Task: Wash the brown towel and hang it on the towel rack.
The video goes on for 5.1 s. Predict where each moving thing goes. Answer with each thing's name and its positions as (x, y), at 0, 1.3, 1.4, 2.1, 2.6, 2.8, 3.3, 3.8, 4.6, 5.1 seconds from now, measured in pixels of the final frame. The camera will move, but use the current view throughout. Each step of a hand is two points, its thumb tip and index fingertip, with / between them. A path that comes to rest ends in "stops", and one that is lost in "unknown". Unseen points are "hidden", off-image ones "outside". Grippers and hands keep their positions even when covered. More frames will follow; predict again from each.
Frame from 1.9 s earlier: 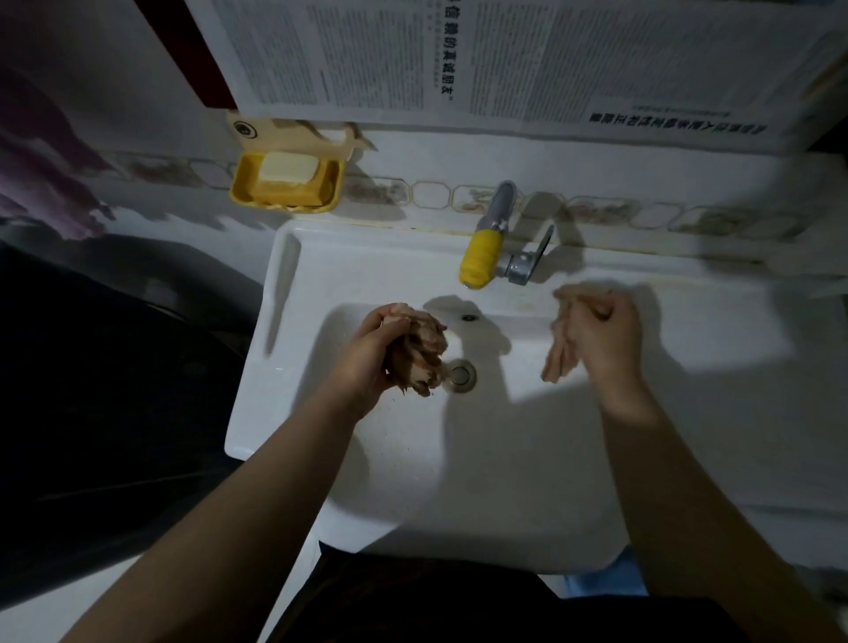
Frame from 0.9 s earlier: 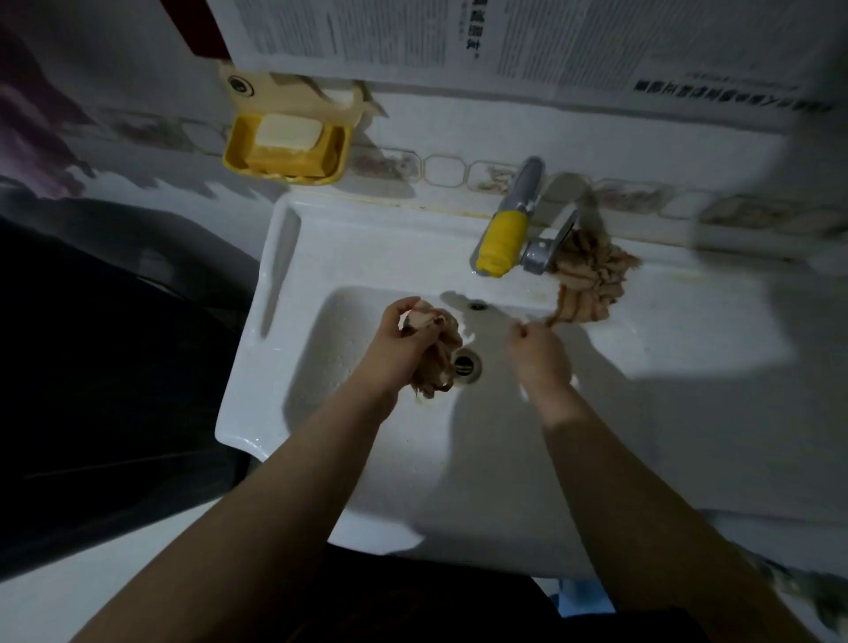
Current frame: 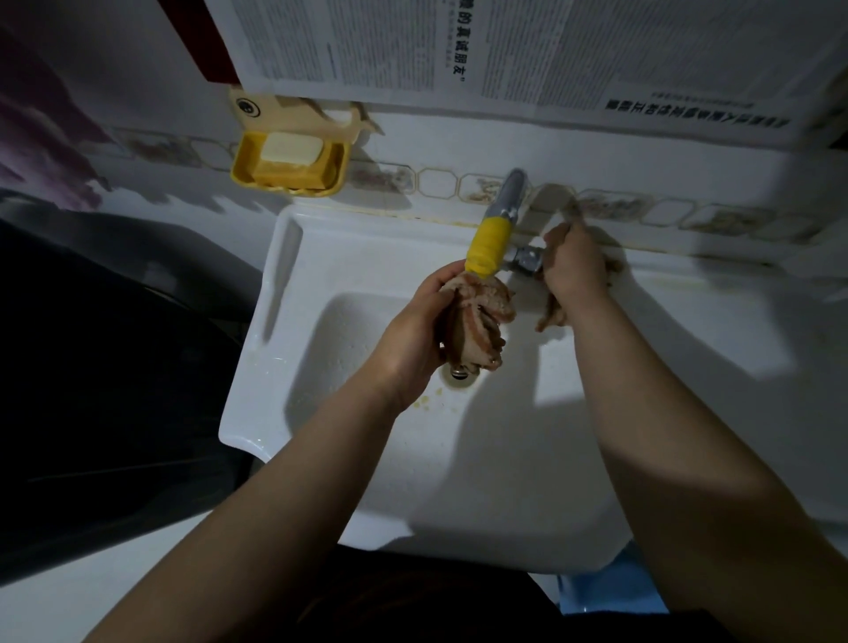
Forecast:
brown striped towel: (473, 321) (459, 327) (447, 326) (441, 331) (440, 361) (441, 346) (461, 346) (443, 358) (441, 335) (444, 354)
left hand: (448, 289)/(471, 265) (422, 323)/(450, 330) (406, 314)/(439, 315) (447, 313)/(452, 324) (433, 351)/(433, 345) (424, 343)/(412, 358) (452, 312)/(461, 328) (446, 319)/(439, 332) (411, 307)/(418, 294) (442, 320)/(459, 349)
right hand: (557, 236)/(560, 233) (509, 260)/(494, 266) (471, 271)/(470, 289) (445, 305)/(437, 322) (443, 343)/(446, 352) (479, 325)/(465, 321) (455, 289)/(451, 319) (465, 338)/(464, 342) (453, 368)/(452, 372) (444, 291)/(429, 315)

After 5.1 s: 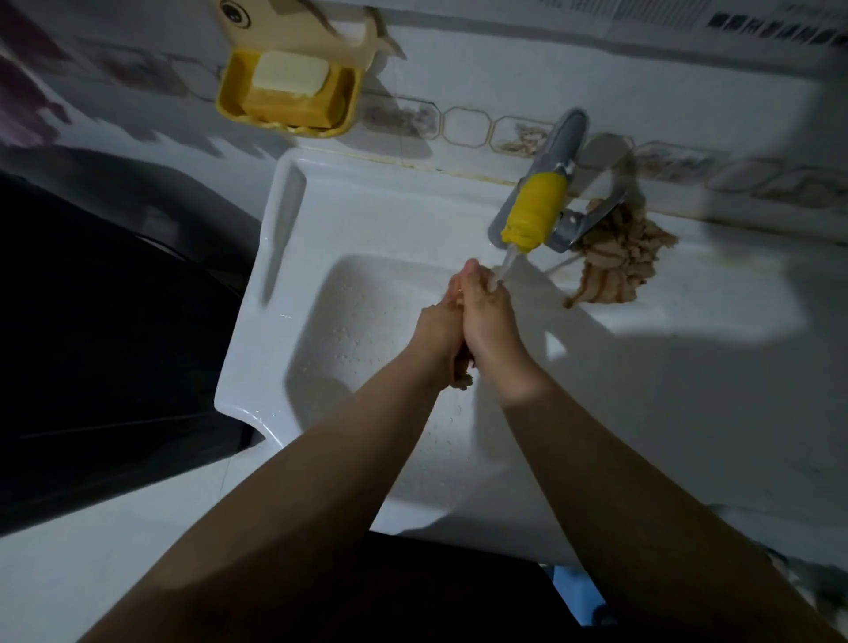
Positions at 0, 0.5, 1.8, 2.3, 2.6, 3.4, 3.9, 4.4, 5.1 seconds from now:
brown striped towel: (462, 331) (483, 301) (489, 297) (491, 310) (468, 323) (491, 308) (475, 335) (481, 331) (469, 289)
left hand: (462, 293)/(480, 327) (472, 292)/(468, 313) (442, 277)/(471, 275) (449, 282)/(493, 291) (462, 275)/(474, 288) (474, 256)/(490, 293) (471, 267)/(488, 295) (472, 300)/(460, 331) (422, 269)/(431, 284)
right hand: (468, 259)/(448, 287) (513, 244)/(489, 267) (510, 284)/(495, 278) (488, 260)/(482, 261) (444, 282)/(459, 327) (497, 244)/(492, 275) (469, 246)/(470, 290) (481, 248)/(481, 275) (501, 292)/(488, 281)

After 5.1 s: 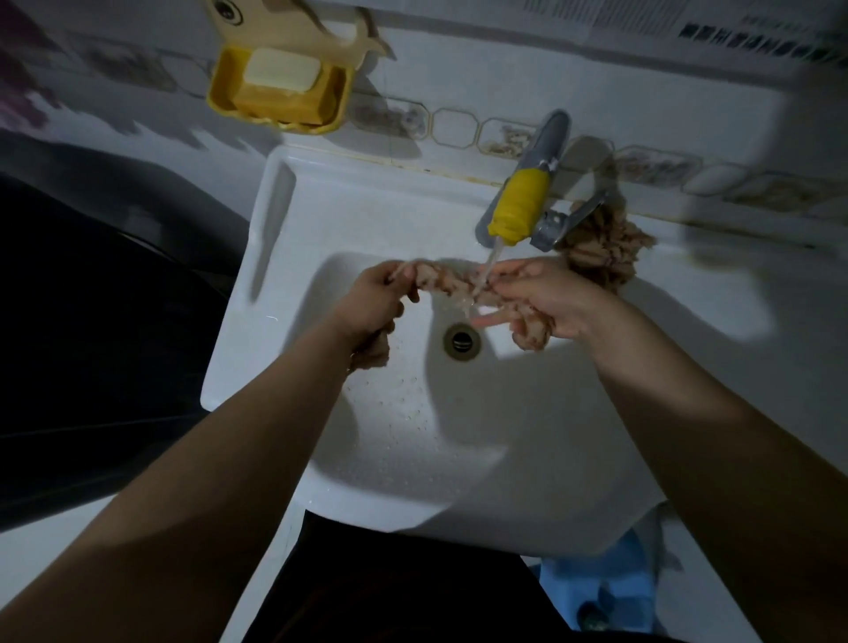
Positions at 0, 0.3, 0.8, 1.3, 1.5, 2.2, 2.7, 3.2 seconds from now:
brown striped towel: (457, 286) (450, 298) (445, 298) (475, 291) (455, 301) (469, 321) (478, 310) (453, 319)
left hand: (410, 266)/(420, 282) (385, 244)/(398, 267) (412, 273)/(476, 289) (444, 273)/(467, 287) (441, 262)/(457, 276) (465, 262)/(488, 296) (463, 280)/(474, 290) (451, 265)/(461, 284)
right hand: (488, 289)/(475, 278) (485, 331)/(492, 347) (453, 327)/(459, 298) (498, 237)/(503, 263) (432, 271)/(443, 295) (470, 254)/(466, 285) (464, 251)/(464, 283) (460, 265)/(452, 300)

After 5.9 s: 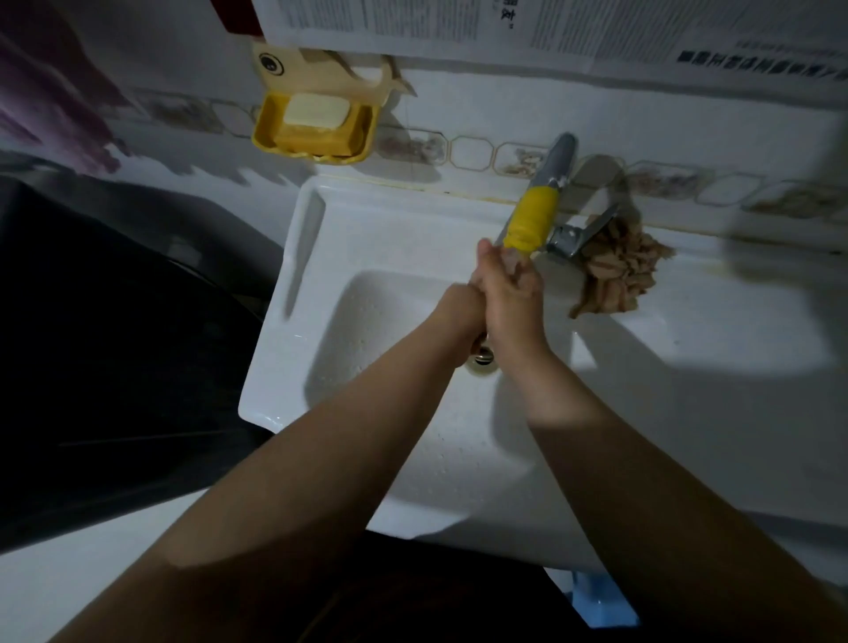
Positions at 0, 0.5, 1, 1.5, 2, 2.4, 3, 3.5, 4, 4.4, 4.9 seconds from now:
brown striped towel: (482, 294) (501, 272) (519, 292) (445, 323) (456, 321) (430, 273) (349, 300) (420, 233) (356, 277) (427, 296) (427, 323)
left hand: (514, 263)/(535, 276) (476, 261)/(488, 291) (486, 308)/(486, 288) (465, 285)/(455, 293) (408, 325)/(385, 321) (382, 232)/(369, 238) (372, 221)/(412, 239) (392, 337)/(456, 324) (395, 297)/(412, 289) (419, 335)/(426, 302) (433, 305)/(448, 289)
right hand: (484, 237)/(477, 259) (542, 220)/(502, 224) (558, 235)/(585, 231) (435, 368)/(453, 286) (496, 262)/(476, 255) (518, 259)/(492, 268) (412, 275)/(426, 262) (444, 115)/(447, 97) (474, 330)/(416, 243) (465, 303)/(462, 276) (391, 353)/(428, 359)

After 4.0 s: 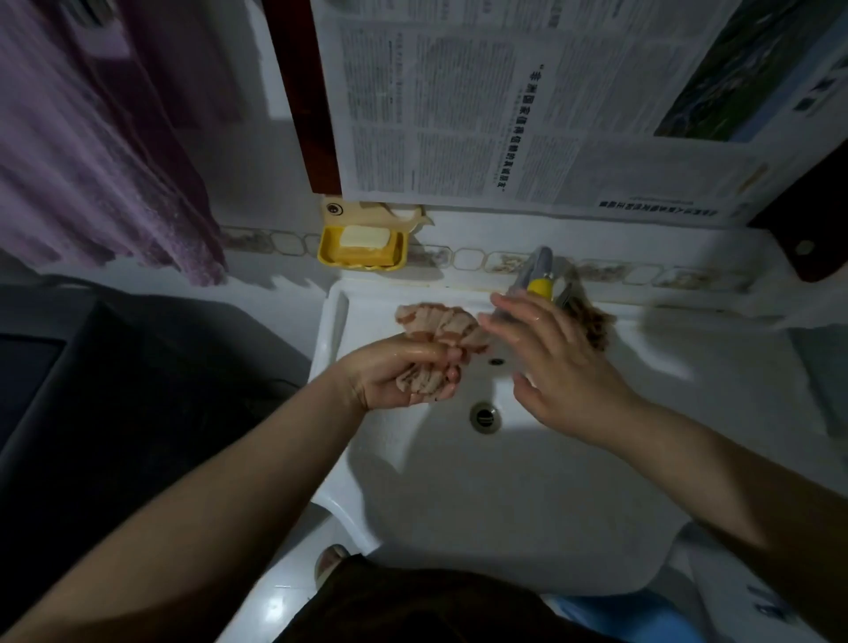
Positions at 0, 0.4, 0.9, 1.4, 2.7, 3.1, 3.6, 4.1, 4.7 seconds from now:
brown striped towel: (435, 342) (469, 356) (478, 373) (471, 374) hidden (479, 353) hidden hidden (449, 355)
left hand: (463, 354)/(475, 346) (468, 385)/(466, 362) (476, 362)/(492, 347) (477, 416)/(465, 403) (507, 372)/(534, 359) (482, 397)/(476, 406) (489, 414)/(489, 422) (480, 391)/(490, 362) (443, 351)/(428, 348)
right hand: (516, 372)/(482, 316) (498, 358)/(494, 339) (453, 398)/(487, 395) (489, 395)/(470, 353) (467, 416)/(515, 421) (514, 416)/(485, 346) (502, 389)/(497, 379) (478, 421)/(485, 416) (474, 350)/(465, 330)

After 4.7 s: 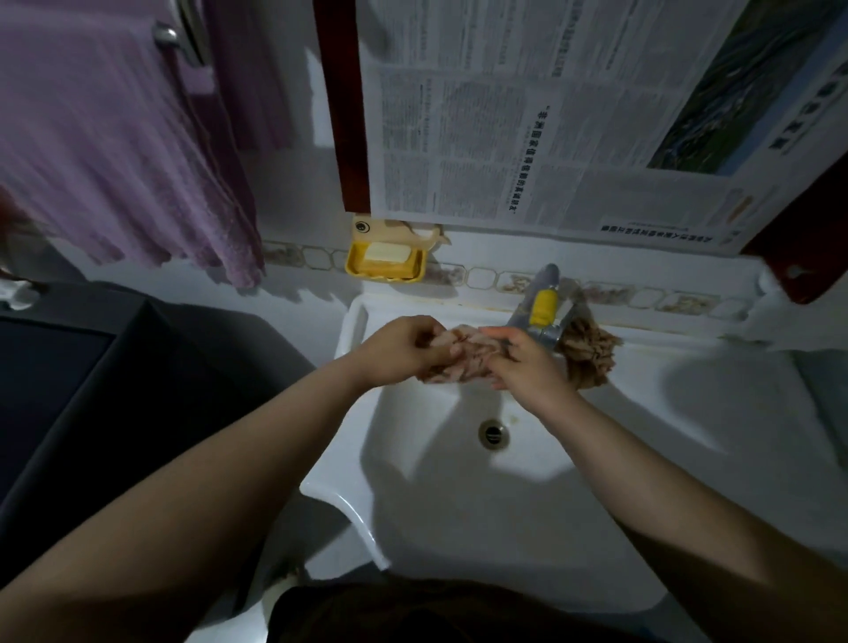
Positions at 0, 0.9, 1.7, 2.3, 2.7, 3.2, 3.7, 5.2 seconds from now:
brown striped towel: (464, 355) (104, 336) outside outside outside outside outside outside
left hand: (459, 350)/(445, 349) (101, 253)/(122, 266) outside outside outside outside outside outside
right hand: (487, 353)/(479, 333) (173, 276)/(158, 274) outside outside outside outside outside outside

